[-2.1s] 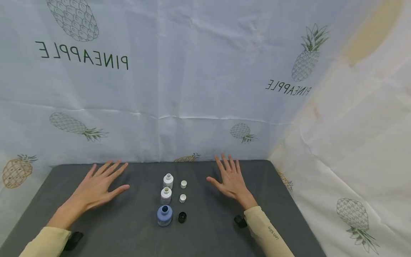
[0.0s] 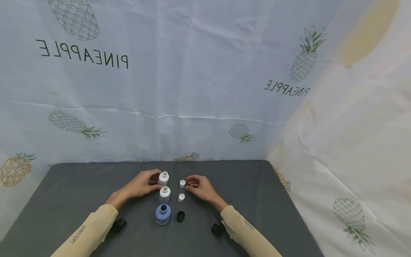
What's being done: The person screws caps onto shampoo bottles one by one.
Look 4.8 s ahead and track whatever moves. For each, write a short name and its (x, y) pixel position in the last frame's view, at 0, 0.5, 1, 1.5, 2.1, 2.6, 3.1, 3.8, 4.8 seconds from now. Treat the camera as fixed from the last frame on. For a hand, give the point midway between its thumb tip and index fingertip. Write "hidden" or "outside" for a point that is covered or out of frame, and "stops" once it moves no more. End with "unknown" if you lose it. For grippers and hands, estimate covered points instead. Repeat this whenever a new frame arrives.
small white shampoo bottle: (163, 179) (155, 177) stops
small white bottle cap: (182, 183) (182, 184) (184, 180) (181, 172) (176, 172) (174, 170) (172, 170) (173, 171) (170, 172)
left hand: (162, 184) (153, 182) (152, 182) (154, 179) (158, 179) (157, 179) (158, 180) (159, 181) (155, 181)
right hand: (184, 186) (180, 186) (182, 183) (179, 175) (172, 174) (171, 172) (168, 172) stops

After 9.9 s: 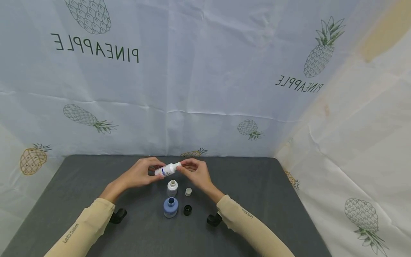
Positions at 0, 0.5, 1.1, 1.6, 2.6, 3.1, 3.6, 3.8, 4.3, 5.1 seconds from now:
right hand: (178, 168) (178, 167) (176, 169) (177, 169) (178, 166) (175, 168) (177, 169) (177, 169) (177, 168) (188, 168)

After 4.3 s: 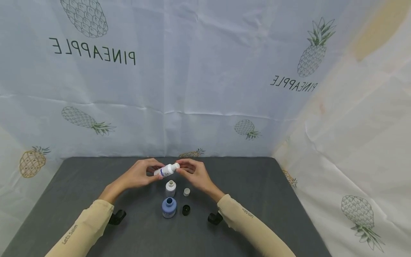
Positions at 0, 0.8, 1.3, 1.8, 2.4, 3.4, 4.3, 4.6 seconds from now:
left hand: (162, 174) (166, 175) (167, 178) (166, 179) (165, 179) (162, 190) (170, 193) (171, 194)
right hand: (175, 168) (186, 168) (192, 171) (192, 172) (193, 175) (189, 185) (191, 188) (192, 189)

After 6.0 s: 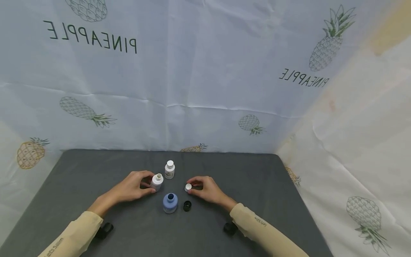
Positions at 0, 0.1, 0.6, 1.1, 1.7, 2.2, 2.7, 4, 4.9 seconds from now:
small white shampoo bottle: (157, 182) (157, 181) (157, 179) (162, 180) (166, 181) stops
small white bottle cap: (188, 188) (189, 187) (190, 178) (188, 177) (182, 177) stops
left hand: (154, 188) (154, 187) (155, 185) (159, 185) stops
right hand: (186, 190) (186, 189) (188, 181) (184, 179) (177, 180) stops

